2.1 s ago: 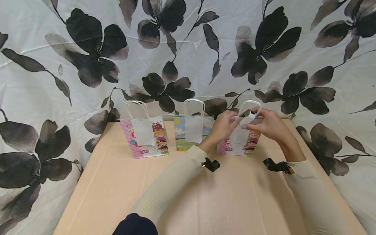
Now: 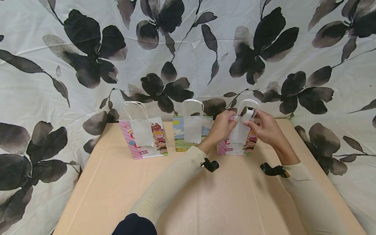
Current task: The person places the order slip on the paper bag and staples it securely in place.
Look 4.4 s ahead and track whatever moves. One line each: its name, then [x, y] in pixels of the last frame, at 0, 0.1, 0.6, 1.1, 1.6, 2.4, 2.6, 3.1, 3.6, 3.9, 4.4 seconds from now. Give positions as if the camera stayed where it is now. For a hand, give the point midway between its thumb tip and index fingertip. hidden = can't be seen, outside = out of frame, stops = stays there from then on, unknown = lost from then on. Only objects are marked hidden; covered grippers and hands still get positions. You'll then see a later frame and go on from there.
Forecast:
small white stapler: [248, 115] [249, 115] [248, 114] [250, 108] [255, 108] [280, 119] [277, 131] [266, 153] [264, 164] [263, 167] [262, 168]
right hand: [245, 118] [245, 118] [244, 117] [249, 105] [255, 108] [280, 120] [276, 132] [267, 154] [263, 166] stops

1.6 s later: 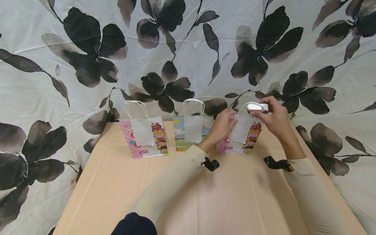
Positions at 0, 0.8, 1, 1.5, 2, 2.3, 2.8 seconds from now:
small white stapler: [257, 108] [282, 119] [278, 132] [267, 153] [265, 165] [264, 168] [263, 168]
right hand: [256, 108] [281, 120] [278, 132] [268, 154] [264, 166] stops

